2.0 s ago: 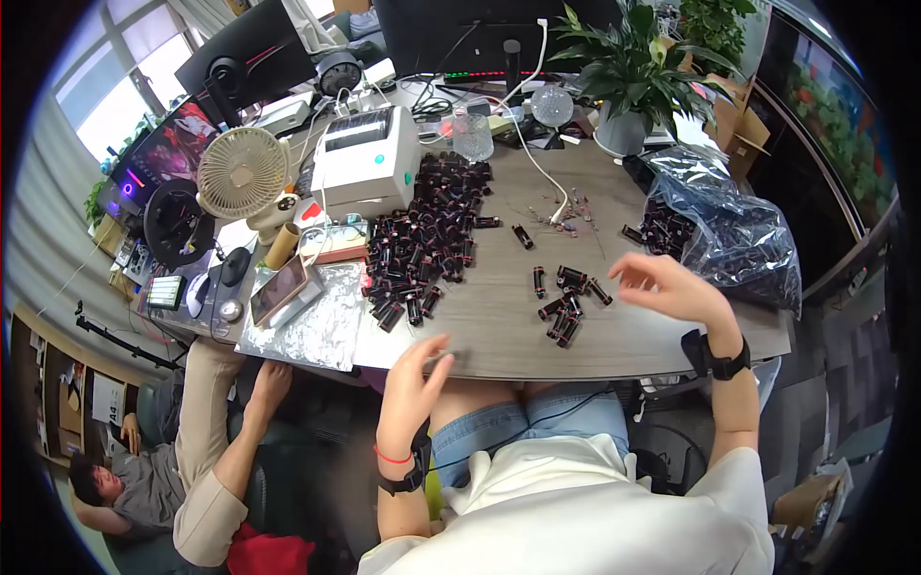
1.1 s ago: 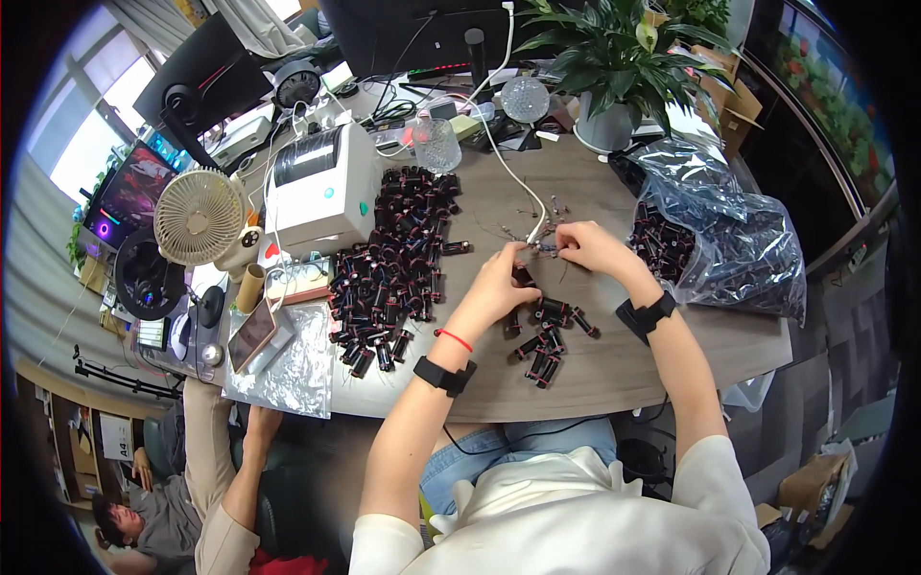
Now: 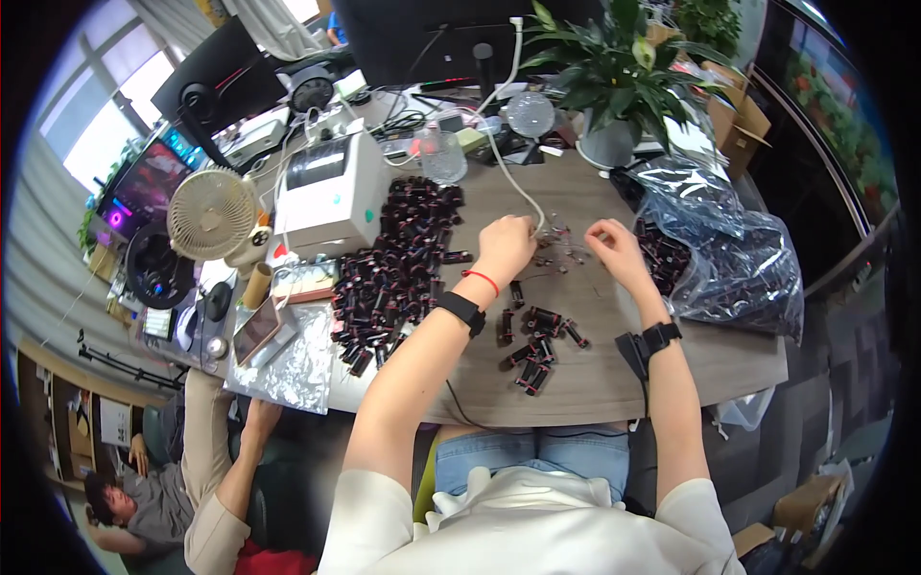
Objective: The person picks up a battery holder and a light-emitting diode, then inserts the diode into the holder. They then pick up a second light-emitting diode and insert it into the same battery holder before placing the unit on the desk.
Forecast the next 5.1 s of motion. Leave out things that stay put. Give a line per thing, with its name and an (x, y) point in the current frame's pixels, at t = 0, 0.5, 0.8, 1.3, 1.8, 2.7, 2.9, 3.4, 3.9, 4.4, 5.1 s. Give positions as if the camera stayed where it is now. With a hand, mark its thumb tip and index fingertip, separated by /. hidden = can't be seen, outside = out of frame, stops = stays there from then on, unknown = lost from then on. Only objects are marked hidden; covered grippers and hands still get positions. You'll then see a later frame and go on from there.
white charging cable: (498, 155) (465, 101) (419, 110) (434, 109) (477, 97) (494, 91) stops
black battery holder: (517, 293) (517, 293) (517, 293) (517, 293) (517, 293) (517, 293) (517, 293) (514, 277) (525, 302) (499, 261) (518, 274)
light-emitting diode with thin wires: hidden hidden hidden hidden hidden hidden hidden (561, 237) (566, 265) (558, 259) (552, 265)
left hand: (531, 235)/(526, 231) (486, 161)/(479, 164) (470, 165)/(465, 164) (436, 291)/(435, 276) (376, 354)/(377, 338) (373, 424)/(383, 407) (424, 335)/(441, 315) (525, 292)/(516, 271) (529, 318)/(530, 292) (518, 269)/(513, 254) (545, 281)/(550, 267)
right hand: (586, 241)/(588, 239) (578, 211)/(569, 213) (490, 150)/(479, 159) (491, 183)/(488, 185) (491, 93)/(491, 94) (553, 212)/(547, 209) (569, 256)/(564, 245) (567, 243)/(573, 239) (570, 261)/(575, 248) (563, 267)/(568, 248) (561, 265)/(565, 254)

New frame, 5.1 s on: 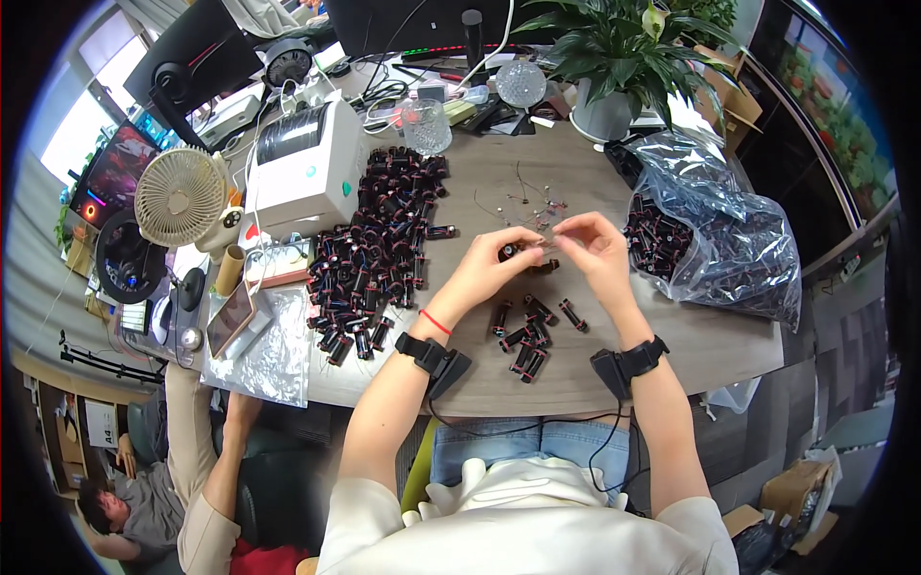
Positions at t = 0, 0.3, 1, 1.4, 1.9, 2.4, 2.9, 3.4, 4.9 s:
black battery holder: (509, 252) (492, 241) (493, 240) (504, 244) (508, 210) (517, 149) (498, 165) (531, 163) (571, 174)
light-emitting diode with thin wires: (547, 241) (547, 238) (538, 242) (559, 225) (554, 206) (546, 145) (545, 155) (547, 154) (583, 175)
left hand: (539, 259)/(544, 243) (524, 239)/(528, 235) (522, 234)/(526, 230) (526, 247)/(517, 216) (513, 196)/(521, 175) (519, 135)/(542, 109) (517, 176)/(511, 129) (545, 184)/(537, 156) (571, 204)/(572, 171)
right hand: (556, 242)/(561, 230) (558, 241)/(563, 224) (545, 253)/(550, 237) (574, 227)/(575, 217) (576, 202)/(581, 186) (560, 154)/(578, 119) (558, 162)/(584, 139) (562, 159)/(574, 132) (590, 187)/(591, 173)

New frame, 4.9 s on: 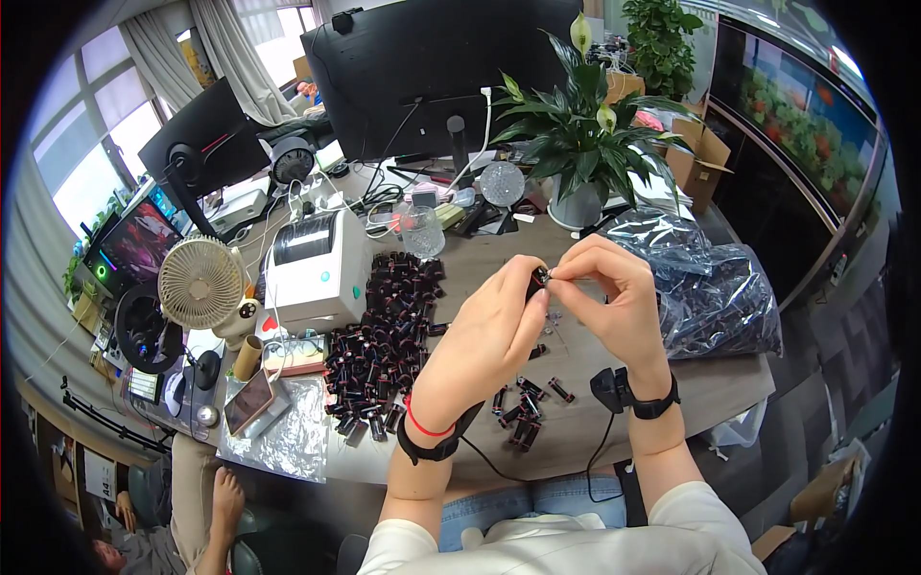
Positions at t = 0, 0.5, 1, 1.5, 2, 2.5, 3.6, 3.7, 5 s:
black battery holder: (537, 280) (538, 274) (543, 281) (528, 293) (523, 305) (516, 315) (412, 286) (409, 291) (600, 197)
light-emitting diode with thin wires: (548, 277) (548, 274) (555, 277) (540, 285) (537, 299) (528, 311) (395, 267) (393, 272) hidden
left hand: (541, 302)/(540, 275) (534, 290)/(538, 258) (544, 299)/(549, 253) (528, 323)/(535, 265) (533, 322)/(536, 293) (526, 331)/(531, 307) (394, 277)/(416, 274) (392, 283)/(414, 282) (574, 327)/(553, 246)
right hand: (555, 286)/(555, 275) (552, 282)/(554, 272) (555, 285)/(559, 277) (540, 293)/(548, 283) (550, 310)/(552, 303) (544, 321)/(542, 313) (462, 421)/(430, 391) (465, 426)/(433, 397) (587, 210)/(582, 198)

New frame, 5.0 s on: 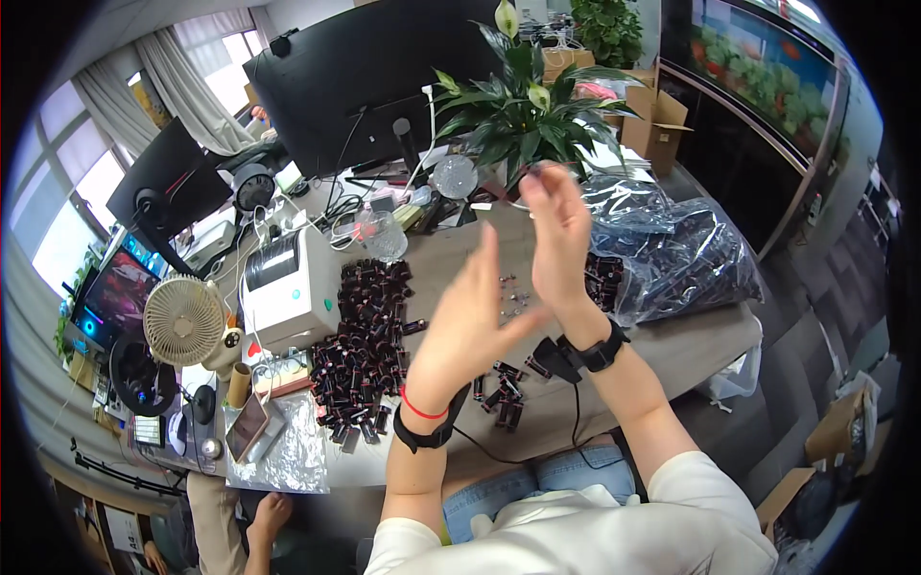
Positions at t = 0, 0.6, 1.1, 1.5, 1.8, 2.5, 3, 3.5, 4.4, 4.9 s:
black battery holder: (535, 174) (554, 225) (479, 220) (445, 258) (442, 268) (472, 274) (453, 263) (439, 249) (480, 258) (481, 265)
light-emitting diode with thin wires: hidden hidden hidden (447, 249) (460, 262) (488, 254) (472, 249) (456, 269) (502, 248) (507, 251)
left hand: (533, 304)/(498, 229) (611, 373)/(625, 336) (521, 336)/(511, 289) (454, 279)/(435, 241) (453, 286)/(437, 246) (491, 292)/(477, 244) (468, 278)/(462, 245) (469, 287)/(446, 212) (490, 260)/(471, 236) (493, 267)/(477, 247)
right hand: (524, 188)/(519, 177) (543, 229)/(551, 207) (488, 219)/(489, 211) (456, 259)/(449, 250) (499, 243)/(489, 240) (501, 244)/(493, 229) (496, 255)/(498, 241) (484, 294)/(485, 282) (509, 250)/(513, 239) (510, 256)/(516, 249)

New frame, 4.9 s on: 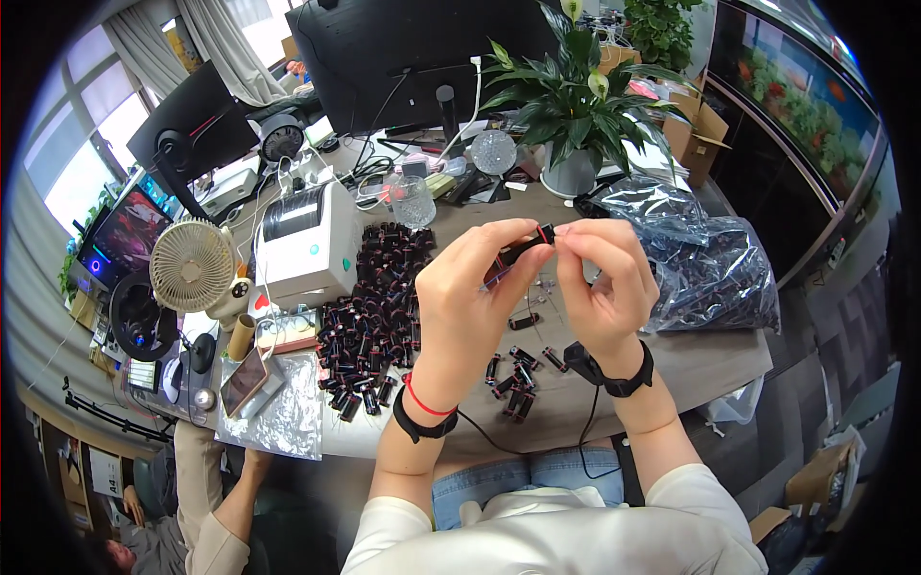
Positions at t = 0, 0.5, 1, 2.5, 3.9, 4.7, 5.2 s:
black battery holder: (525, 246) (508, 230) (492, 259) (497, 488) (424, 546) (453, 499) (482, 431)
light-emitting diode with thin wires: (555, 236) (540, 222) (518, 248) (520, 477) (445, 529) (475, 476) (504, 412)
left hand: (537, 251)/(525, 226) (521, 240)/(510, 212) (503, 269)/(493, 248) (509, 488)/(499, 476) (446, 538)/(425, 535) (468, 492)/(451, 485) (497, 431)/(480, 415)
right hand: (558, 241)/(569, 235) (548, 228)/(551, 215) (535, 253)/(530, 241) (547, 478)/(533, 484) (468, 521)/(456, 531) (496, 468)/(488, 472) (524, 410)/(516, 408)

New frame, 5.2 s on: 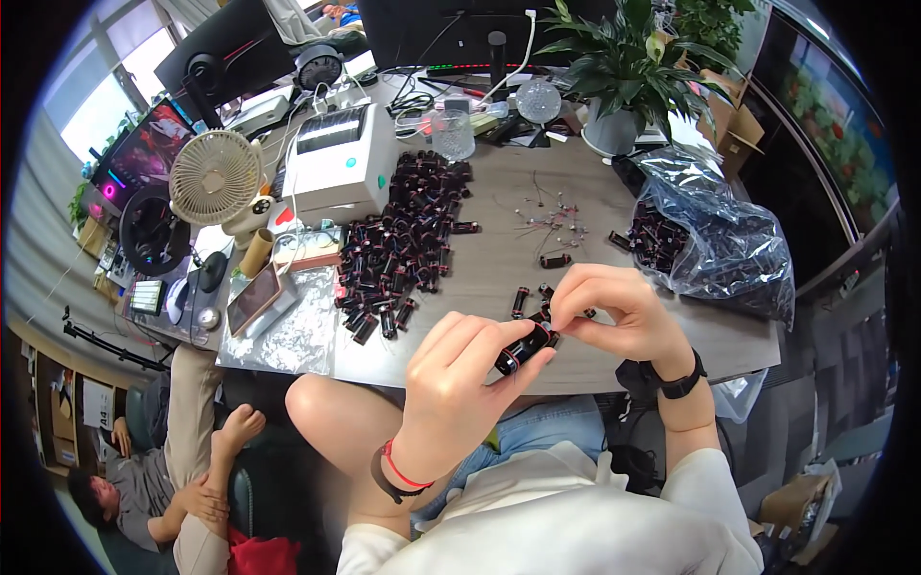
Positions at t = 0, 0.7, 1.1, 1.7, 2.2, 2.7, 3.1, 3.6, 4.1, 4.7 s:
black battery holder: (522, 348) (522, 269) (515, 264) (527, 268) (529, 270) (520, 268) (521, 263) (519, 248) (505, 250) (524, 262)
light-emitting diode with thin wires: (547, 331) (540, 265) (530, 263) (530, 265) (534, 257) (525, 254) (527, 250) (525, 235) (506, 239) (527, 248)
left hand: (536, 351)/(524, 328) (527, 281)/(522, 264) (514, 271)/(515, 262) (521, 280)/(519, 277) (516, 268)/(514, 272) (514, 260)/(514, 255) (514, 264)/(515, 257) (517, 260)/(513, 236) (497, 254)/(500, 243) (517, 270)/(520, 257)
right hand: (564, 334)/(560, 328) (538, 289)/(529, 260) (528, 274)/(523, 254) (533, 279)/(524, 261) (538, 267)/(534, 249) (531, 259)/(525, 242) (535, 261)/(530, 245) (538, 255)/(532, 236) (523, 295)/(508, 288) (566, 235)/(571, 226)

